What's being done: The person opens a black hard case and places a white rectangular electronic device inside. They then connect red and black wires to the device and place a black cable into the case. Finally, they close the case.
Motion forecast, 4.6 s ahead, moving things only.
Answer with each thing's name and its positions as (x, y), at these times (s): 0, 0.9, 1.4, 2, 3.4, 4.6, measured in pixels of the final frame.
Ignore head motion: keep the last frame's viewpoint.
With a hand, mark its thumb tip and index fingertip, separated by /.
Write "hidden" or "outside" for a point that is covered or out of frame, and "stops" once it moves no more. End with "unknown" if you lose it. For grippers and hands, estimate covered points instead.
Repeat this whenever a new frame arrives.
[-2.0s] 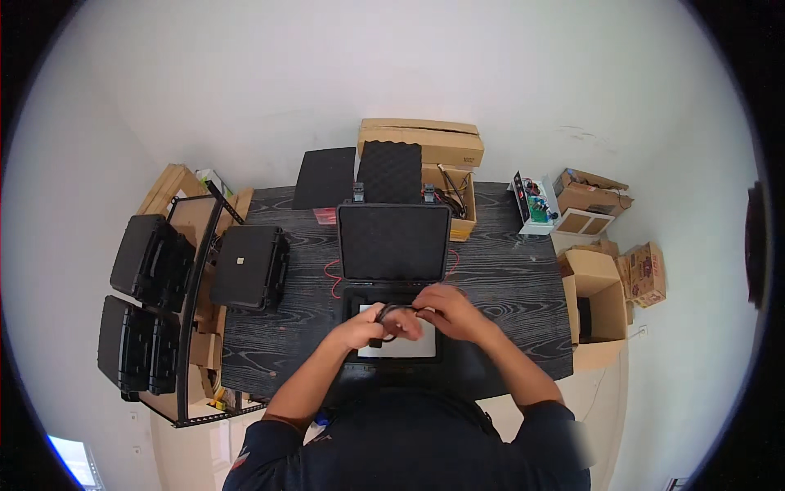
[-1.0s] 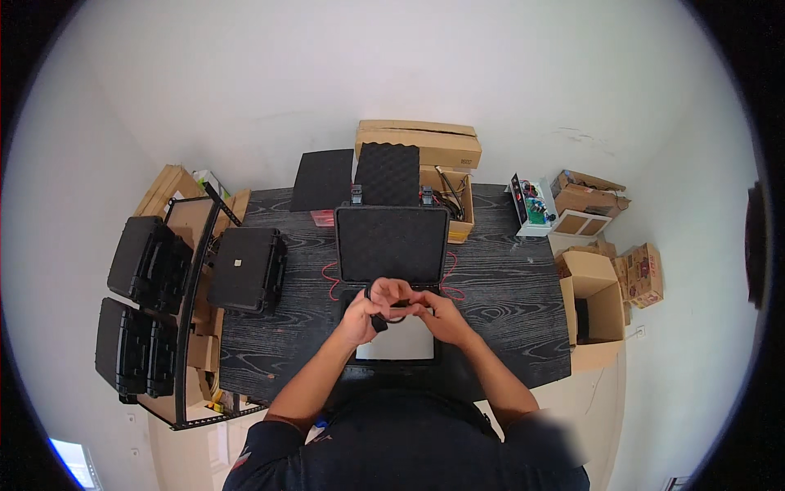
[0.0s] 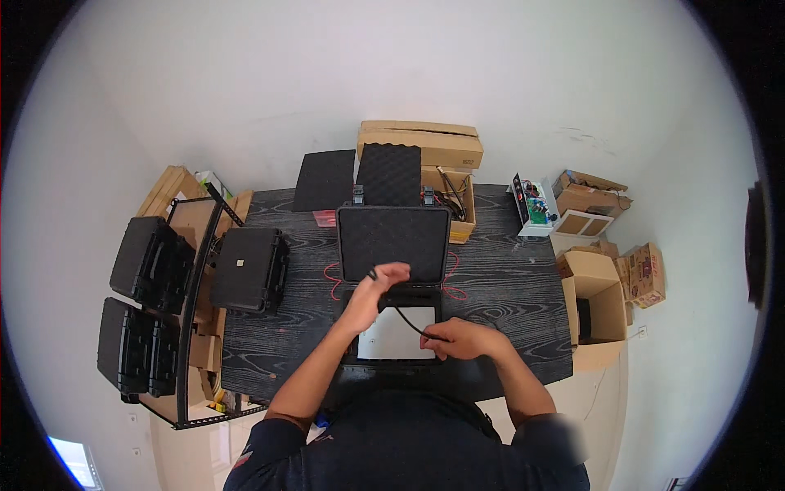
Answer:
black power cable: (397, 309) (374, 298) (407, 348) (386, 310) (351, 307) (355, 311)
left hand: (382, 269)/(403, 274) (344, 274)/(372, 265) (417, 341)/(421, 356) (395, 281)/(404, 287) (356, 310)/(355, 297) (357, 326)/(352, 301)
right hand: (428, 341)/(425, 344) (441, 307)/(438, 302) (428, 335)/(428, 330) (406, 338)/(398, 330) (362, 296)/(360, 288) (362, 298)/(356, 292)

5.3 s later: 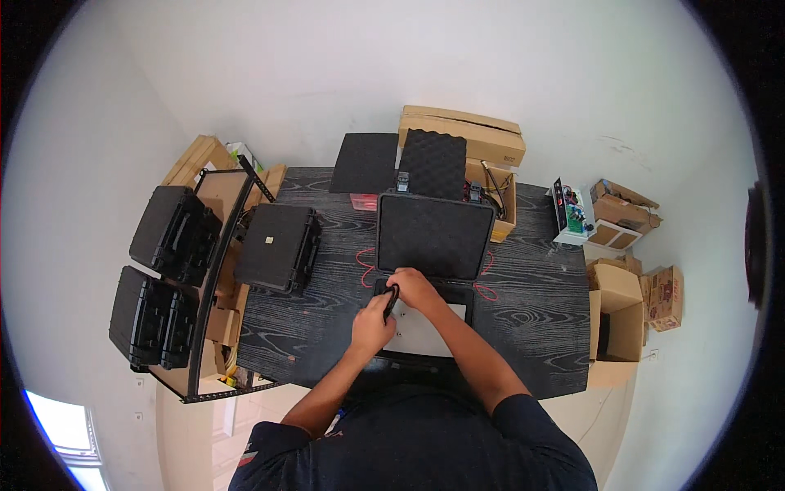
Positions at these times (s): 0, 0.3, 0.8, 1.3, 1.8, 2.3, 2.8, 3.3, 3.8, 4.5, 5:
black power cable: (390, 302) (379, 296) (377, 295) (388, 284) (396, 290) (394, 291) (401, 290) (404, 292) (397, 293) (401, 290) (404, 290)
left hand: (388, 318)/(387, 293) (382, 309)/(365, 286) (381, 304)/(373, 285) (384, 300)/(379, 284) (381, 296)/(383, 281) (380, 297)/(383, 280) (388, 298)/(394, 290) (393, 292)/(395, 288) (385, 302)/(378, 288) (390, 299)/(392, 284) (397, 314)/(389, 284)
right hand: (395, 287)/(390, 282) (395, 283)/(389, 276) (388, 287)/(386, 283) (398, 285)/(397, 275) (415, 301)/(416, 293) (409, 295)/(410, 290) (417, 293)/(419, 288) (423, 295)/(423, 287) (416, 301)/(418, 293) stops

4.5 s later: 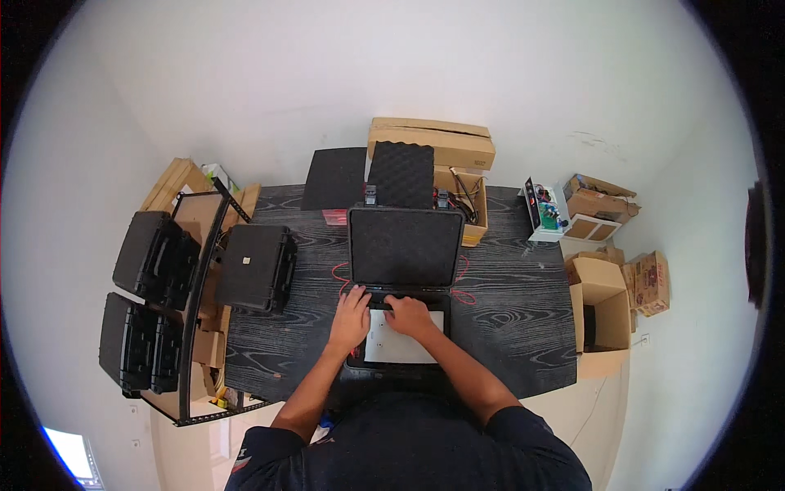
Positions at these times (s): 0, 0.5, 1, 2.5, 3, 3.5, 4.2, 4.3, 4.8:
black connector cable with red lead: hidden hidden (466, 199) (446, 286) (416, 334) (400, 316) (395, 300) stops
left hand: (369, 310)/(369, 296) (377, 325)/(367, 296) (372, 314)/(371, 296) (402, 315)/(401, 283) (391, 327)/(400, 319) (397, 317)/(399, 307) (382, 303)/(380, 295) (377, 305)/(377, 297) (373, 302)/(372, 299)
right hand: (387, 314)/(388, 302) (391, 314)/(391, 303) (478, 221)/(484, 213) (483, 285)/(483, 281) (448, 333)/(444, 326) (413, 324)/(410, 308) (412, 306)/(410, 298) (416, 306)/(415, 298) (422, 309)/(420, 304)

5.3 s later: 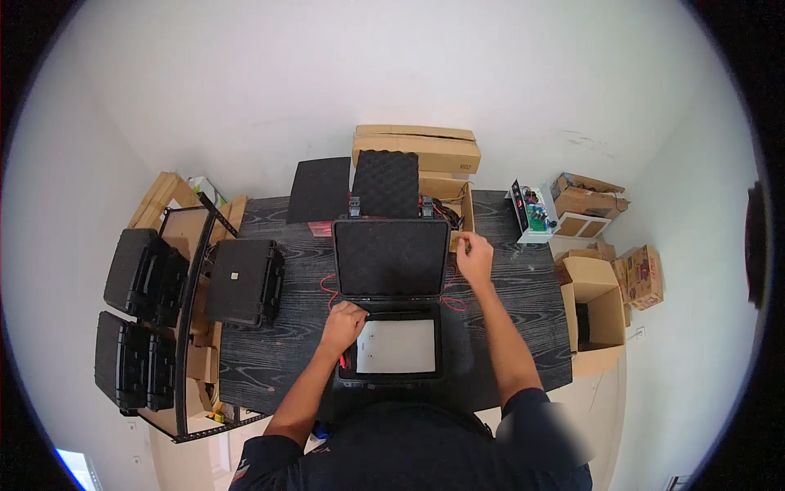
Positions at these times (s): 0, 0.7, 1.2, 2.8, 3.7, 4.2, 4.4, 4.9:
black cable with metal connector: (451, 217) (447, 213) (453, 204) (387, 312) stops
left hand: (363, 317)/(366, 313) (367, 326)/(367, 317) (368, 324)/(367, 314) (375, 314)/(377, 305) (366, 316)/(368, 309) (372, 332)/(364, 309) (378, 334)/(366, 307) (341, 330)/(335, 302)
right hand: (460, 241)/(462, 238) (447, 231)/(453, 231) (472, 198)/(474, 201) (398, 316)/(395, 309) (422, 314)/(419, 306) (426, 311)/(423, 303) (442, 284)/(444, 272) (450, 268)/(466, 240)

